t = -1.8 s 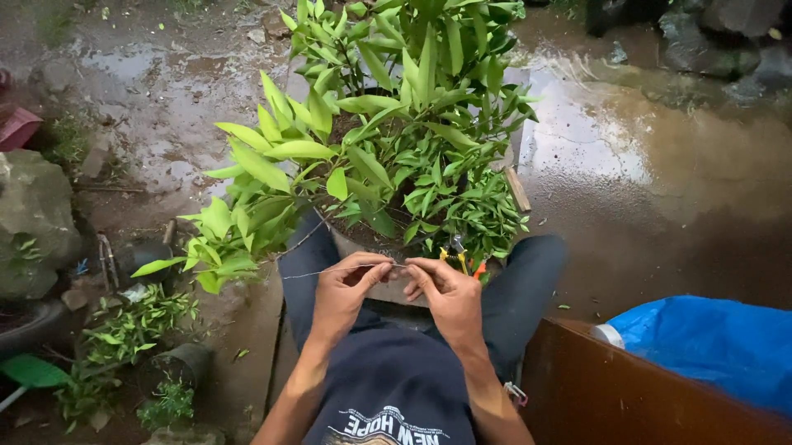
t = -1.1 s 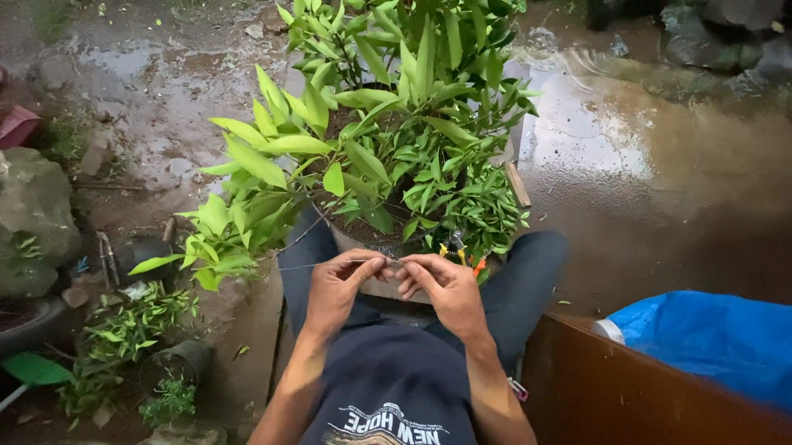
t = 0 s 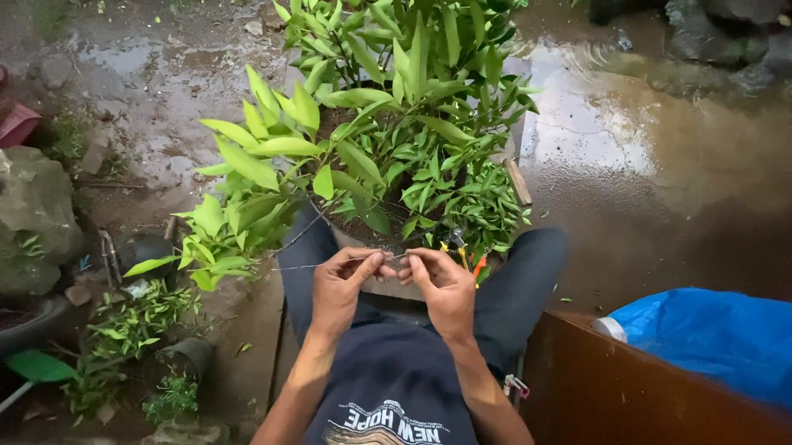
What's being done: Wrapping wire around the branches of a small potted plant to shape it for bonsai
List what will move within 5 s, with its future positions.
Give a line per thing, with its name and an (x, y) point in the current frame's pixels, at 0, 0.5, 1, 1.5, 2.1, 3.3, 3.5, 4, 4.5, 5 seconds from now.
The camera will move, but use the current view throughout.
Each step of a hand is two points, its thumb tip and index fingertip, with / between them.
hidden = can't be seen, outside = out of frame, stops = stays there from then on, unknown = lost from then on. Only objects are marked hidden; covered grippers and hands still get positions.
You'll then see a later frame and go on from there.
left hand: (379, 257)/(382, 251) (379, 255)/(381, 251) (370, 254)/(373, 250) (375, 258)/(377, 251) (382, 265)/(382, 259) (326, 235)/(338, 237) (326, 231)/(323, 239) (323, 227)/(317, 236) (318, 228)/(312, 242) (314, 227)/(310, 240)
right hand: (414, 260)/(409, 252) (418, 267)/(412, 261) (409, 264)/(410, 247) (406, 260)/(400, 257) (411, 257)/(403, 251) (393, 272)/(386, 269) (385, 278)/(377, 277) stops

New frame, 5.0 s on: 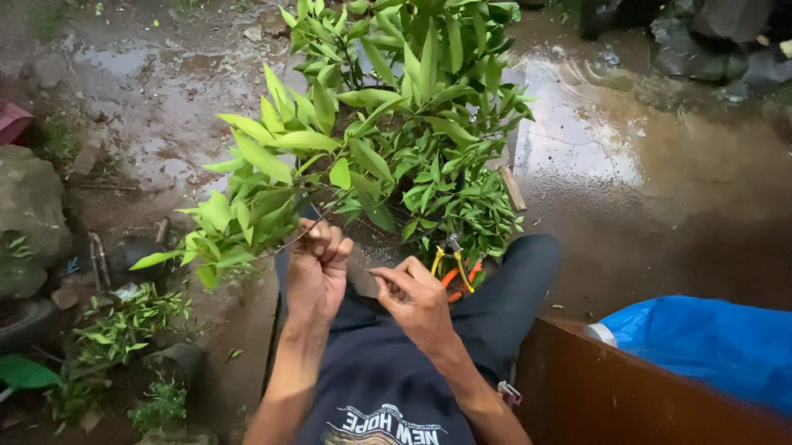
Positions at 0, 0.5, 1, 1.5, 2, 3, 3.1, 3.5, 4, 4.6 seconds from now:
long thin metal wire: (351, 258) (353, 245) (349, 261) (353, 249) (346, 247) (342, 248) (343, 249) (343, 252) (368, 249) hidden
left hand: (314, 225)/(310, 237) (311, 222)/(301, 240) (323, 227)/(321, 239) (321, 227)/(331, 221) (329, 235)/(327, 235) (341, 240)/(329, 239) (342, 243)/(331, 241) (327, 244)/(322, 236) (316, 226)/(328, 221) (314, 251)/(322, 249)
right hand: (380, 278)/(371, 272) (397, 257)/(384, 245) (371, 284)/(363, 278) (376, 271)/(366, 261) (378, 276)/(368, 265) (379, 294)/(367, 286) (381, 296)/(368, 289) (383, 292)/(371, 285) (404, 273)/(400, 263) (407, 231)/(414, 225)

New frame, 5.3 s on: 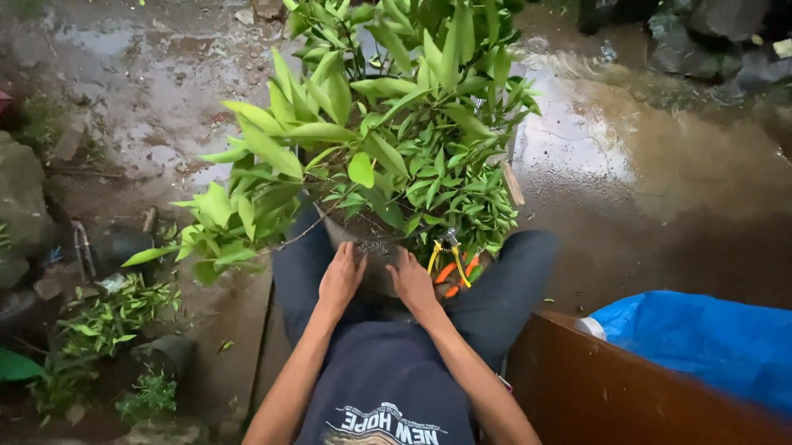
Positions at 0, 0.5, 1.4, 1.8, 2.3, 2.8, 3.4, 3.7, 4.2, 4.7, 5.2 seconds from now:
short coiled metal wire: hidden hidden hidden hidden hidden hidden hidden (376, 245) (380, 251) (396, 259) (394, 263)
left hand: (365, 258)/(356, 252) (373, 254)/(360, 248) (372, 247)/(363, 252) (373, 253)/(370, 252) (370, 247)/(364, 250) (371, 246)/(366, 250) (366, 241)/(366, 241) (360, 243)/(363, 243) (371, 256)/(375, 254) (390, 260)/(390, 259) (396, 271)/(389, 259)
right hand: (388, 265)/(400, 250) (394, 253)/(399, 251) (409, 246)/(407, 245) (403, 246)/(401, 244) (400, 239)/(401, 243) (401, 246)/(399, 246) (396, 249)/(395, 246) (393, 249)/(392, 244) (389, 259)/(385, 246) (407, 261)/(399, 255) (404, 260)/(397, 264)

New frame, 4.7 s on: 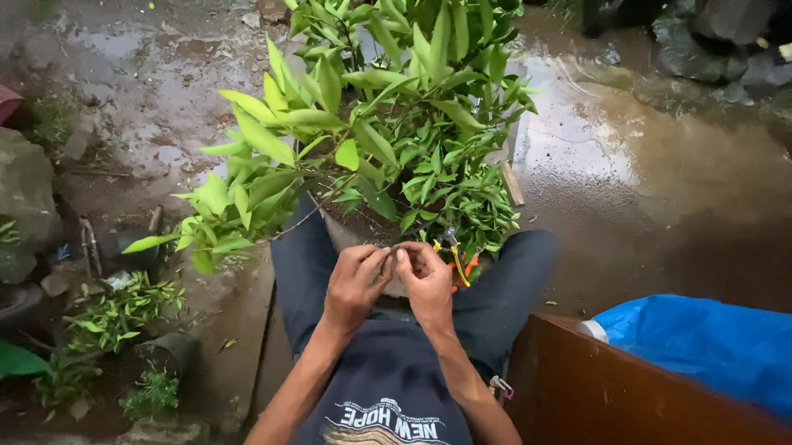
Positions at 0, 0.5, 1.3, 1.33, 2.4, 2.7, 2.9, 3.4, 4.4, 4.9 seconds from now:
short coiled metal wire: (392, 250) (390, 253) (380, 254) (378, 255) (395, 261) (388, 267) (388, 265) (394, 264) (396, 254) (394, 246)
left hand: (385, 250)/(386, 249) (391, 260)/(384, 248) (369, 240)/(381, 250) (369, 240)/(380, 251) (388, 258)/(391, 256) (385, 262)/(384, 257) (382, 261)/(385, 259) (379, 250)/(391, 261) (391, 253)/(392, 238) (390, 247)/(387, 237)
right hand: (403, 253)/(396, 247) (401, 251)/(394, 256) (390, 266)/(384, 263) (389, 267)/(382, 264) (403, 262)/(404, 278) (398, 270)/(398, 283) (398, 269)/(397, 281) (404, 265)/(397, 274) (403, 258)/(395, 261) (400, 255)/(395, 250)

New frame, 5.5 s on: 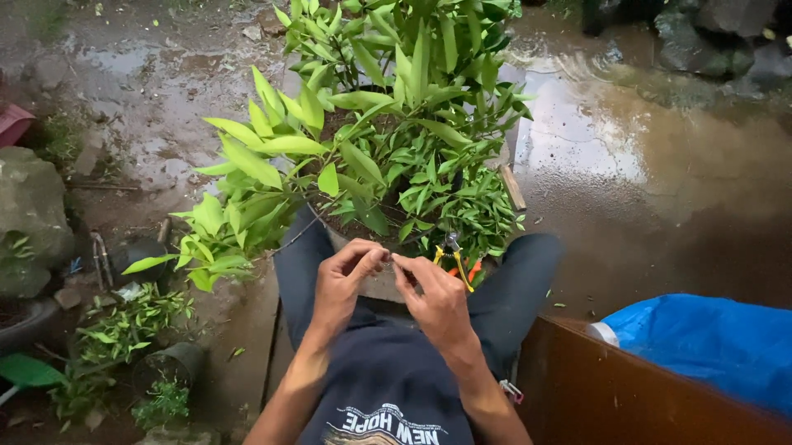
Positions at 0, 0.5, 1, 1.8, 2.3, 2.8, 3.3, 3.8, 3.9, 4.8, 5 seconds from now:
left hand: (379, 252)/(387, 254) (374, 252)/(383, 259) (380, 256)/(396, 270) (392, 258)/(400, 273) (375, 245)/(380, 264) (376, 252)/(385, 266) (389, 250)/(396, 270) (385, 236)/(394, 255) (386, 236)/(396, 257) (388, 247)/(386, 239) (389, 251)/(385, 233)
right hand: (396, 265)/(391, 258) (395, 275)/(389, 260) (414, 264)/(402, 265) (408, 265)/(402, 259) (379, 261)/(380, 249) (380, 267)/(381, 256) (403, 268)/(398, 261) (409, 262)/(403, 255) (410, 260)/(402, 256) (426, 243)/(407, 249) (427, 243)/(407, 247)

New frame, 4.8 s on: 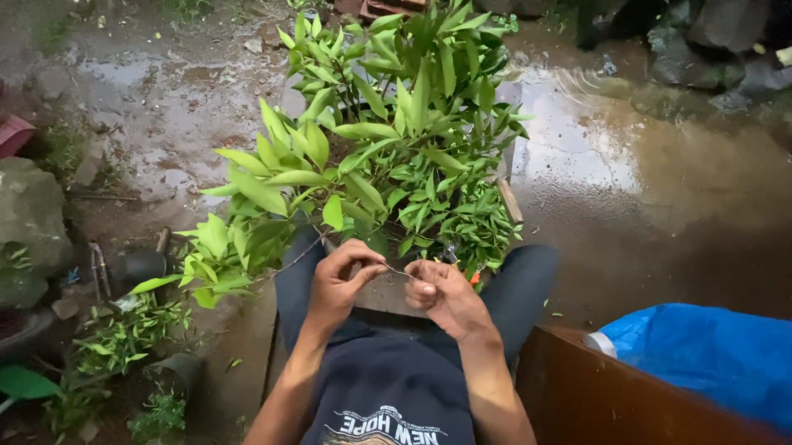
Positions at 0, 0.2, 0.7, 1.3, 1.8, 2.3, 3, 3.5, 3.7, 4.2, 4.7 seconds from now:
left hand: (386, 268)/(384, 260) (387, 273)/(383, 256) (385, 267)/(384, 262) (386, 270)/(386, 259) (390, 272)/(384, 266) (391, 274)/(395, 274) (402, 273)/(402, 264) (398, 269)/(396, 261) (392, 270)/(395, 265) (398, 276)/(397, 271) (393, 272)/(386, 267)
right hand: (423, 263)/(404, 268) (424, 263)/(404, 266) (404, 278)/(403, 261) (413, 271)/(405, 271) (409, 275)/(404, 275) (411, 275)/(404, 279) (415, 266)/(410, 268) (412, 268)/(404, 272) (415, 265)/(407, 278) (414, 270)/(409, 286) (414, 273)/(408, 279)

